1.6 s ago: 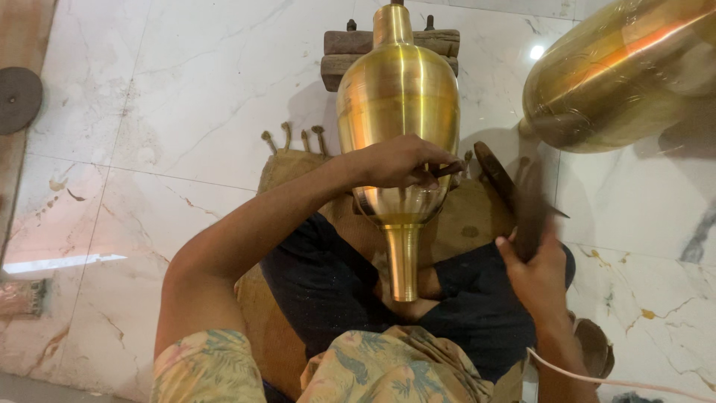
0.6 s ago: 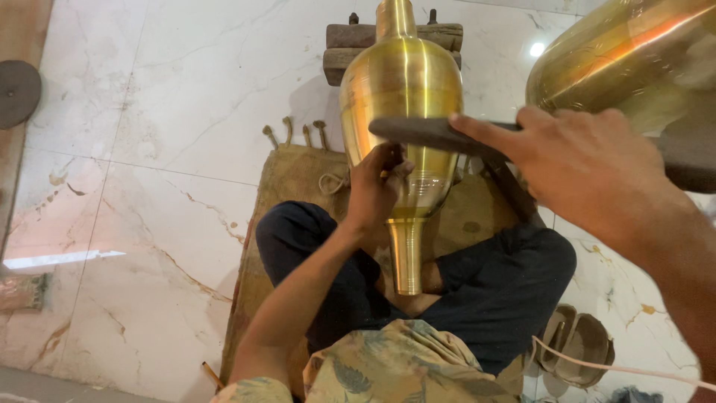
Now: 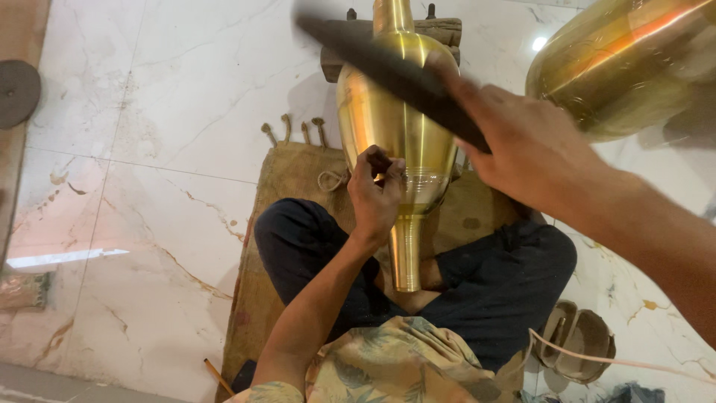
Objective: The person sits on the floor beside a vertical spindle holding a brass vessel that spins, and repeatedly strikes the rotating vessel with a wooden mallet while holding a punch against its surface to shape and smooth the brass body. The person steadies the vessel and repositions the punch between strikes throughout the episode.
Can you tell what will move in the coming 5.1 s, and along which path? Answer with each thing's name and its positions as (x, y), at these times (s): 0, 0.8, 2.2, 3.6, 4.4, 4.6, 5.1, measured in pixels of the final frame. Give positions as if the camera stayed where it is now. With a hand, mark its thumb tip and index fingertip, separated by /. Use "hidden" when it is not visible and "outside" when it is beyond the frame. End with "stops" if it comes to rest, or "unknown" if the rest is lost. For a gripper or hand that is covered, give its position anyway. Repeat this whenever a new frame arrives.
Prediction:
long dark wooden mallet: (453, 112) (500, 220) (561, 238) (554, 153) (445, 255) stops
small metal punch: (380, 168) (448, 176) (450, 185) (418, 149) (297, 137) stops
left hand: (400, 162)/(387, 152) (433, 180)/(462, 168) (435, 197)/(463, 186) (426, 163)/(425, 136) (299, 129)/(293, 128) (288, 128)/(283, 130) (294, 127)/(289, 127)
right hand: (471, 147)/(445, 66) (498, 254)/(524, 215) (509, 247)/(548, 234) (577, 178)/(538, 123) (430, 267)/(434, 246) (342, 359)/(316, 311) (385, 252)/(425, 209)

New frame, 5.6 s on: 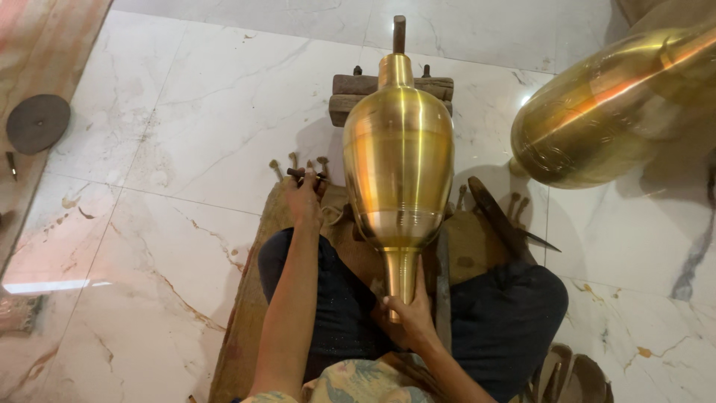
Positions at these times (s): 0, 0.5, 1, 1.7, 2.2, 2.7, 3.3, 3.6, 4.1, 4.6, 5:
long dark wooden mallet: (443, 291) (441, 289) (486, 263) (515, 240) (511, 244) (527, 209) (497, 173) (476, 169) (532, 239) (472, 258) (511, 228)
small metal punch: (305, 174) (299, 159) (438, 197) (437, 204) (433, 203) (401, 184) (369, 200) (377, 192) (429, 207) (412, 185) (420, 191)
left hand: (310, 167)/(305, 164) (314, 156)/(303, 151) (433, 213)/(456, 190) (425, 213)/(453, 201) (420, 217)/(445, 200) (411, 198)/(410, 176) (388, 198)/(376, 190) (392, 195)/(384, 179) (419, 217)/(444, 203) (414, 203)/(421, 175) (423, 207)/(433, 181)
right hand: (388, 301)/(419, 256) (433, 308)/(449, 279) (461, 292)/(493, 268) (478, 273)/(510, 238) (489, 266)/(524, 240) (510, 219)/(503, 161) (481, 184)/(438, 141) (487, 198)/(455, 147) (489, 256)/(526, 226) (461, 287)/(490, 244) (502, 242)/(534, 199)

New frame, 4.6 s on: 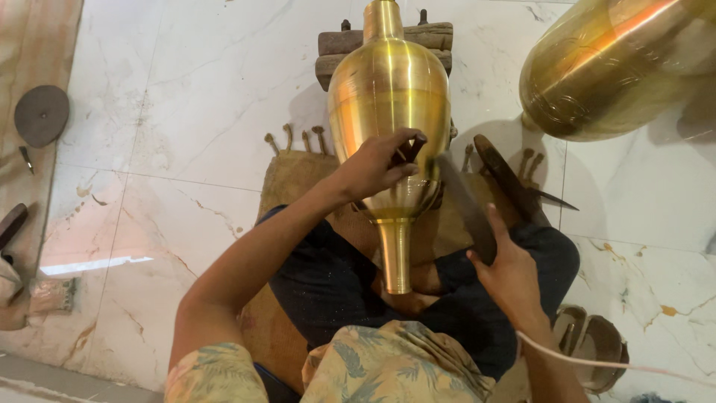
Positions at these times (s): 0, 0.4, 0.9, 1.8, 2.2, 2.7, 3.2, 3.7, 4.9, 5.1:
long dark wooden mallet: (475, 224) (518, 190) (512, 237) (483, 234) (492, 219) (531, 200) (519, 130) (514, 208) (539, 197) (544, 171)
small metal punch: (412, 149) (421, 155) (443, 191) (436, 150) (447, 163) (449, 157) (413, 152) (454, 163) (442, 157) (422, 150)
left hand: (414, 169)/(421, 138) (424, 172)/(434, 143) (428, 202)/(455, 192) (430, 168)/(446, 145) (433, 177)/(462, 156) (437, 174)/(463, 148) (422, 167)/(421, 143) (442, 180)/(472, 160) (434, 172)/(456, 153) (424, 166)/(434, 140)
right hand: (470, 252)/(501, 206) (512, 204)/(548, 154) (476, 252)/(509, 231) (475, 255)/(516, 217) (475, 256)/(510, 210) (513, 221)/(545, 177) (519, 170)/(520, 99) (502, 238)/(534, 190) (529, 206)/(562, 155) (528, 183)/(537, 118)

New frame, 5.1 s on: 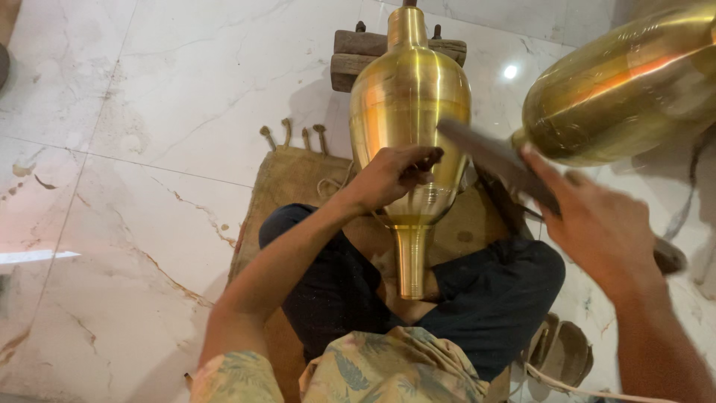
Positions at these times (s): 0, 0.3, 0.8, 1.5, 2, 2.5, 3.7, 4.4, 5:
long dark wooden mallet: (543, 190) (501, 147) (475, 130) (536, 218) (498, 229) (531, 205) (500, 234) (520, 163) (511, 226)
small metal punch: (427, 160) (394, 166) (382, 174) (439, 173) (420, 160) (430, 171) (447, 177) (412, 164) (295, 140)
left hand: (428, 175)/(440, 152) (411, 169)/(402, 151) (404, 171)/(391, 160) (433, 184)/(453, 166) (423, 182)/(428, 148) (431, 187)/(441, 164) (436, 193)/(461, 170) (423, 177)/(420, 149) (301, 132)/(299, 129)
right hand: (527, 200)/(541, 141) (523, 162)/(461, 115) (475, 143)/(439, 88) (520, 221)/(550, 176) (482, 259)/(504, 210) (518, 214)/(536, 169) (498, 260)/(526, 217) (537, 189)/(515, 132) (494, 253)/(528, 217)

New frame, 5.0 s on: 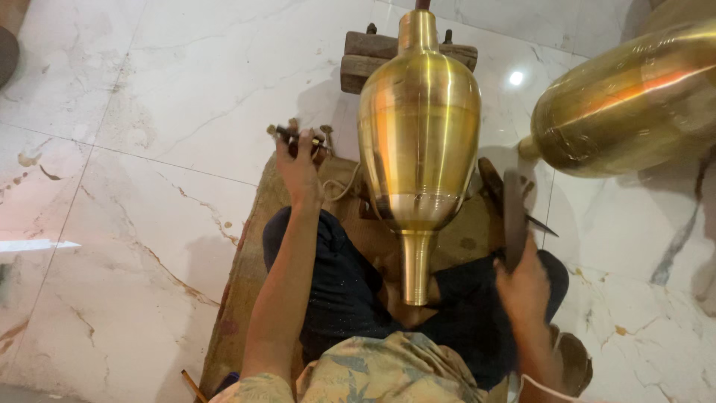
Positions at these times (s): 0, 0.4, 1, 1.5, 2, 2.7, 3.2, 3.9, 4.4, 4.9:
long dark wooden mallet: (515, 235) (466, 277) (466, 277) (494, 249) (545, 250) (519, 239) (554, 201) (574, 133) (549, 205) (473, 254)
small metal punch: (301, 140) (297, 149) (290, 145) (451, 170) (450, 182) (449, 182) (424, 160) (390, 168) (430, 165) (460, 144)
left hand: (307, 132)/(305, 128) (299, 140)/(296, 139) (299, 138)/(288, 135) (443, 188)/(466, 163) (439, 194)/(461, 184) (434, 193)/(460, 185) (425, 175)/(433, 157) (407, 170)/(394, 160) (429, 177)/(439, 162) (476, 165)/(483, 157)
right hand: (495, 261)/(530, 226) (412, 261)/(435, 233) (394, 265)/(394, 246) (462, 273)/(502, 247) (488, 251)/(529, 231) (476, 260)/(514, 228) (528, 218)/(528, 165) (504, 157)/(529, 82) (510, 219)/(524, 172) (456, 273)/(479, 235)

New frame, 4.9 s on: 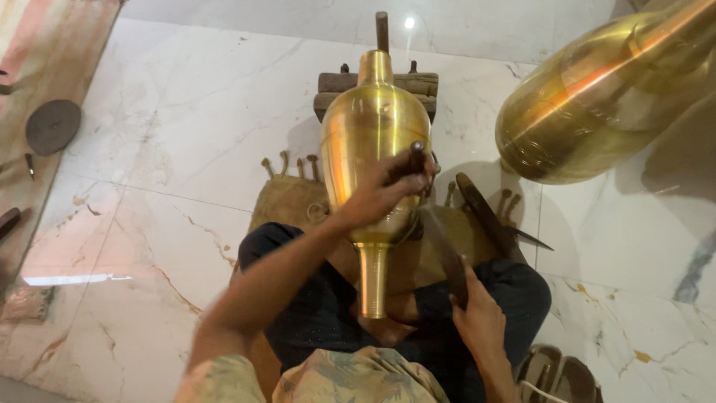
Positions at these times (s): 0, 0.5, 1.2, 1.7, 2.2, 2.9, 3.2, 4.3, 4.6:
long dark wooden mallet: (453, 269) (469, 260) (471, 264) (462, 249) (485, 253) (534, 197) (489, 237) (504, 269) (514, 254)
small metal punch: (416, 160) hidden hidden hidden (408, 180) (406, 183) (421, 197) (434, 206) (431, 200)
left hand: (433, 178)/(440, 170) outside outside (461, 332)/(492, 313) (415, 196)/(419, 172) (407, 200)/(417, 175) (415, 207)/(434, 197) (416, 213)/(448, 203) (423, 214)/(447, 201)
right hand: (454, 292)/(474, 253) (466, 289)/(483, 250) (467, 289)/(484, 251) (466, 294)/(485, 260) (459, 283)/(500, 246) (483, 229)/(523, 187) (480, 258)/(504, 216) (468, 277)/(517, 252) (477, 273)/(516, 237)

